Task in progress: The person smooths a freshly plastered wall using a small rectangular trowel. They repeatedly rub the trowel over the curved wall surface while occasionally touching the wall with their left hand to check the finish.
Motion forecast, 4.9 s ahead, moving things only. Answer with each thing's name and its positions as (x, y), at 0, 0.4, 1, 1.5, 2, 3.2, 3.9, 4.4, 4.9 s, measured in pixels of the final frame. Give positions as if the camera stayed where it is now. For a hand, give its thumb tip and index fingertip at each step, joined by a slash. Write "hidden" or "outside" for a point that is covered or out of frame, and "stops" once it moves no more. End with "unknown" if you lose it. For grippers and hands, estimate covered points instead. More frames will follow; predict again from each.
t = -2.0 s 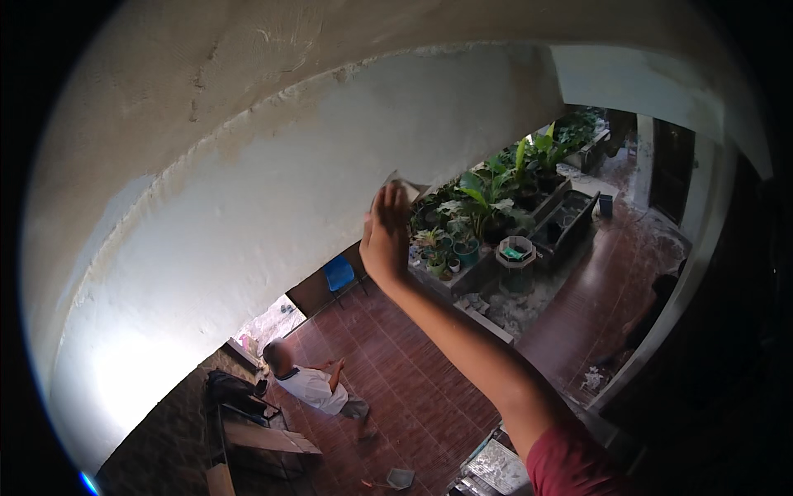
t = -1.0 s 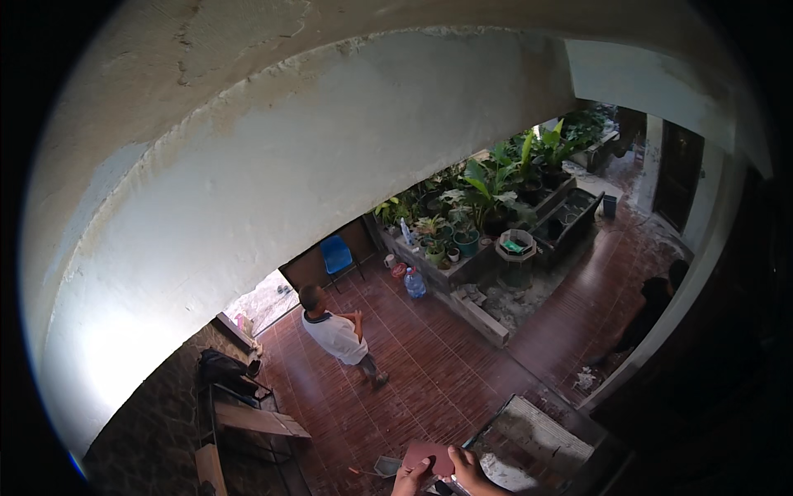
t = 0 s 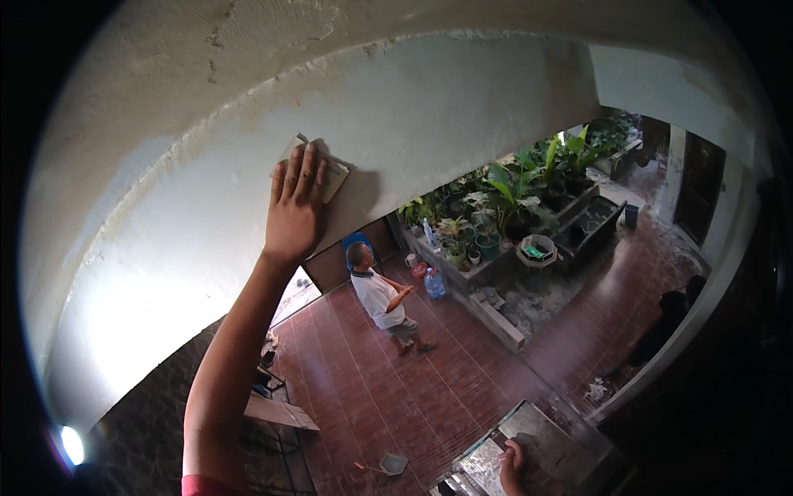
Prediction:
folded sandpaper sheet: (317, 169) (328, 192) (325, 184) (326, 196) (442, 390) hidden hidden hidden hidden
left hand: (310, 193)/(320, 156) (329, 214)/(336, 176) (332, 215)/(340, 178) (329, 225)/(341, 188) (444, 385)/(445, 375) (559, 419)/(563, 415) unknown
right hand: (506, 448)/(505, 440) (502, 450)/(500, 440) (502, 454)/(501, 442) (499, 455)/(501, 443) (490, 461)/(494, 453) (529, 458)/(542, 446) (531, 472)/(539, 463) (536, 470)/(544, 465) (540, 467)/(547, 461)

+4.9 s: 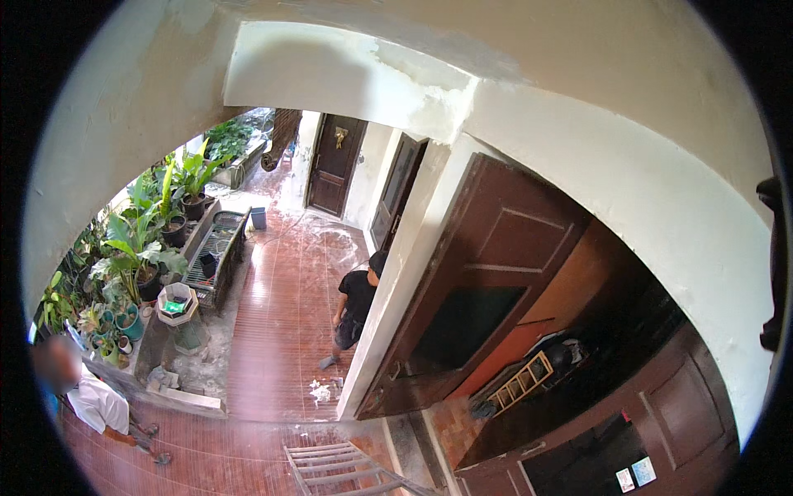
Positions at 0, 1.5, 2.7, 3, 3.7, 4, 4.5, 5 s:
right hand: outside outside/(342, 495) unknown

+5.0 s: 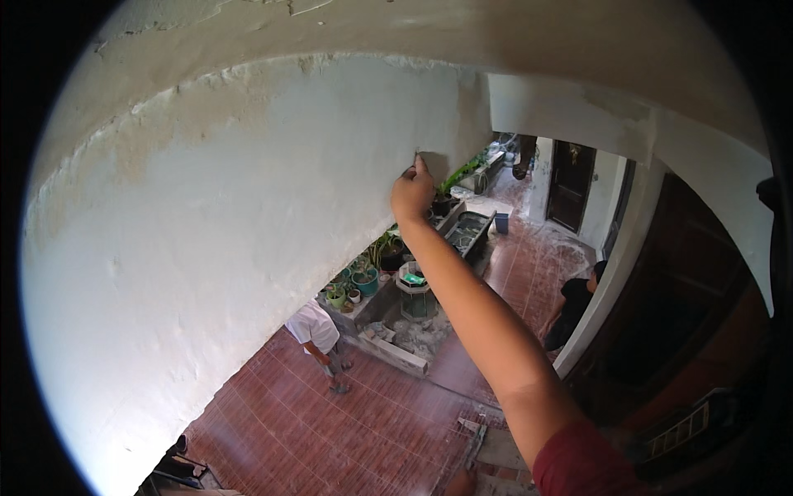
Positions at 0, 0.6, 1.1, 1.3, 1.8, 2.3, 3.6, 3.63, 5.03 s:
folded sandpaper sheet: (416, 165) (416, 163) (408, 168) (406, 172) (407, 171) (402, 179) (394, 191) (396, 191) (391, 167)
left hand: (474, 468)/(475, 457) (474, 465)/(474, 453) (472, 470)/(472, 455) (472, 467)/(473, 451) (471, 472)/(468, 461) (473, 471)/(465, 471) stops
right hand: (406, 177)/(414, 157) (409, 172)/(415, 152) (403, 177)/(409, 155) (402, 179)/(406, 158) (397, 189)/(404, 163) (395, 199)/(404, 169) (394, 202)/(400, 172) (392, 203)/(398, 173) (389, 177)/(396, 149)

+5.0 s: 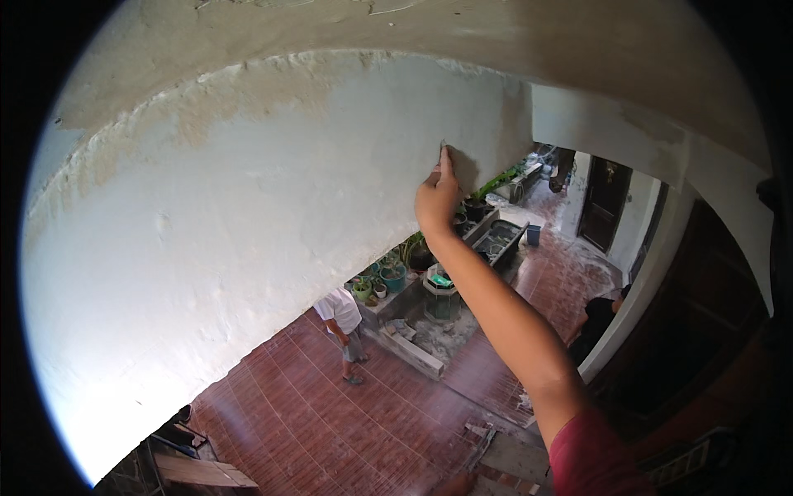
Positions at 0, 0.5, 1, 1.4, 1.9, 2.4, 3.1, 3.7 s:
folded sandpaper sheet: (442, 159) (447, 147) (449, 136) (435, 133) (431, 118) (425, 92) (420, 85) (401, 88)
right hand: (440, 168)/(448, 143) (438, 161)/(451, 137) (441, 151)/(448, 126) (434, 147)/(440, 122) (431, 130)/(438, 101) (422, 106)/(423, 82) (418, 95)/(421, 71) (395, 99)/(402, 75)

